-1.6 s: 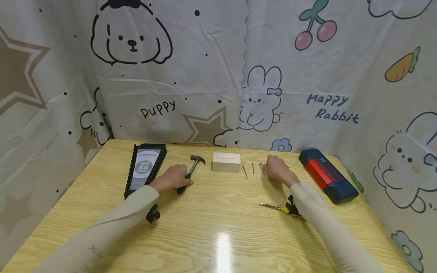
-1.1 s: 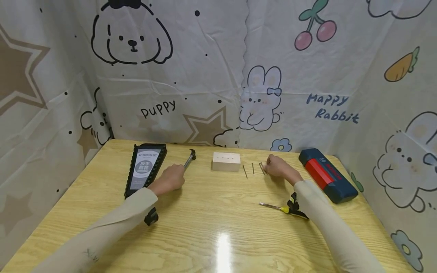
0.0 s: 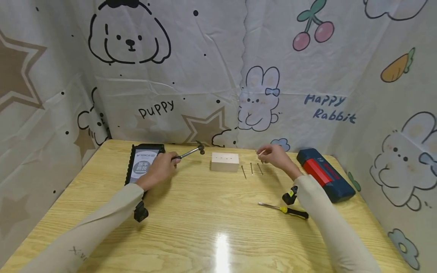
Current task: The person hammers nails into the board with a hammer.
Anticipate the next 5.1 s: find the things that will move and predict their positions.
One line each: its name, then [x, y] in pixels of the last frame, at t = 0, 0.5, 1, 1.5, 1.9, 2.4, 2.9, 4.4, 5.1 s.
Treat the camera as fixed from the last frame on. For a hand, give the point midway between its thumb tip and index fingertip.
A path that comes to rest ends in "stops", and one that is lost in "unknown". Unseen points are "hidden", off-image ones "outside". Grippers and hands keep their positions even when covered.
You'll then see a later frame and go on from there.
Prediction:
claw hammer with black grip: [186, 155] [191, 154] [193, 152] [197, 151] [198, 150] [199, 149] [198, 149] [200, 145] [196, 131]
steel nail: [260, 153] [240, 150] [232, 151] [232, 152] [231, 152] [224, 150] [217, 152] stops
left hand: [181, 160] [185, 160] [188, 158] [192, 157] [194, 157] [195, 155] [194, 155] [194, 151] [192, 141]
right hand: [257, 154] [239, 148] [231, 148] [231, 149] [230, 149] [225, 148] [217, 149] stops

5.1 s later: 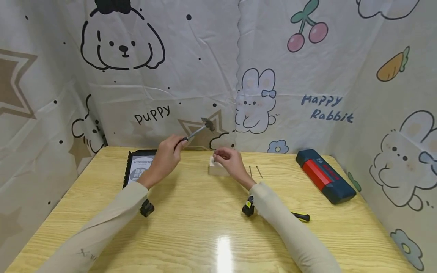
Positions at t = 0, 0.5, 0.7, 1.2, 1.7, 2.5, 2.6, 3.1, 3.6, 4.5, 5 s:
claw hammer with black grip: [193, 135] [198, 149] [197, 149] [194, 145] [195, 134] [198, 148] stops

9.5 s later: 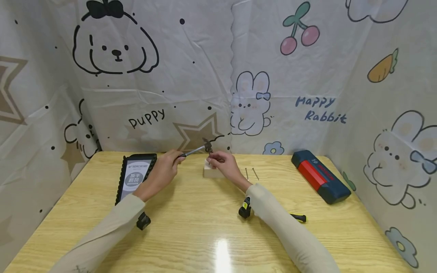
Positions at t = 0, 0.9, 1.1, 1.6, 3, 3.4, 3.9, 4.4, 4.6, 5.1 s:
steel nail: hidden [239, 178] [239, 178] [239, 178] [234, 155] [227, 157] [217, 158] [215, 159] stops
left hand: [186, 158] [184, 160] [185, 161] [185, 159] [192, 165] [189, 168] [187, 166] [186, 166] [186, 165] [190, 158]
right hand: [208, 158] [220, 155] [222, 155] [234, 159] [236, 160] [226, 154] [218, 154] [215, 156] stops

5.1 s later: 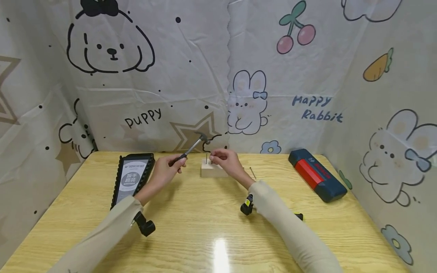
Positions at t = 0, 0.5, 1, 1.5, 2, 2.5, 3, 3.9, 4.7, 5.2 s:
claw hammer with black grip: [190, 150] [195, 153] [193, 154] [189, 146] [193, 155] [194, 156] [196, 156] [196, 157] [191, 148] [196, 157]
left hand: [187, 157] [190, 159] [187, 160] [185, 155] [186, 162] [187, 163] [188, 163] [188, 165] [186, 160] [189, 166]

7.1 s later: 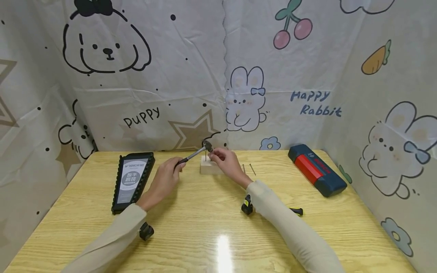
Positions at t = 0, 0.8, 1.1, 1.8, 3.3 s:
left hand: [186, 163] [186, 163] [191, 167] [194, 168] [189, 173]
right hand: [209, 155] [209, 155] [210, 156] [220, 149] [244, 166]

